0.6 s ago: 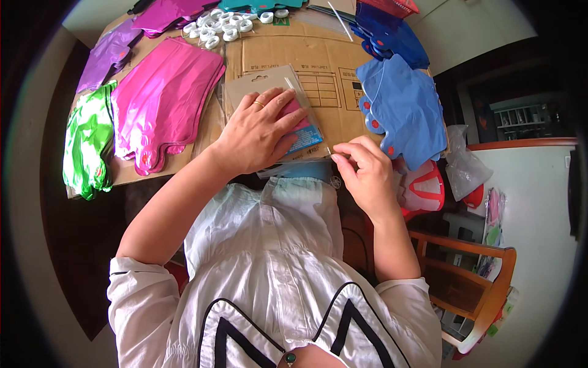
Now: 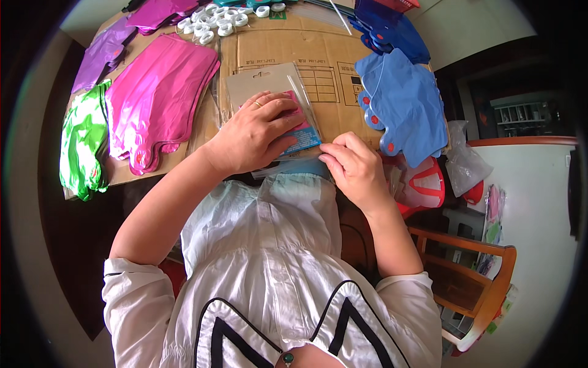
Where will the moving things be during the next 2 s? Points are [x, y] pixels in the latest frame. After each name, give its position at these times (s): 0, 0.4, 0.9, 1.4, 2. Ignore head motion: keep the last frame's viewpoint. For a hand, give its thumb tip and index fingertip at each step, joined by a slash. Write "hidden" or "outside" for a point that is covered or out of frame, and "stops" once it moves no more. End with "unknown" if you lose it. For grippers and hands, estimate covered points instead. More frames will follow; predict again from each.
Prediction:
clear packet with card and pink balloon: [273, 111] [273, 111] [276, 111] [269, 113] [262, 104]
left hand: [289, 139]/[304, 115] [288, 136]/[304, 114] [289, 137]/[297, 118] [254, 171]/[251, 157] [247, 157]/[287, 144]
right hand: [325, 160]/[326, 149] [328, 156]/[327, 154] [346, 201]/[352, 199] [308, 164]/[310, 146] [317, 132]/[330, 141]

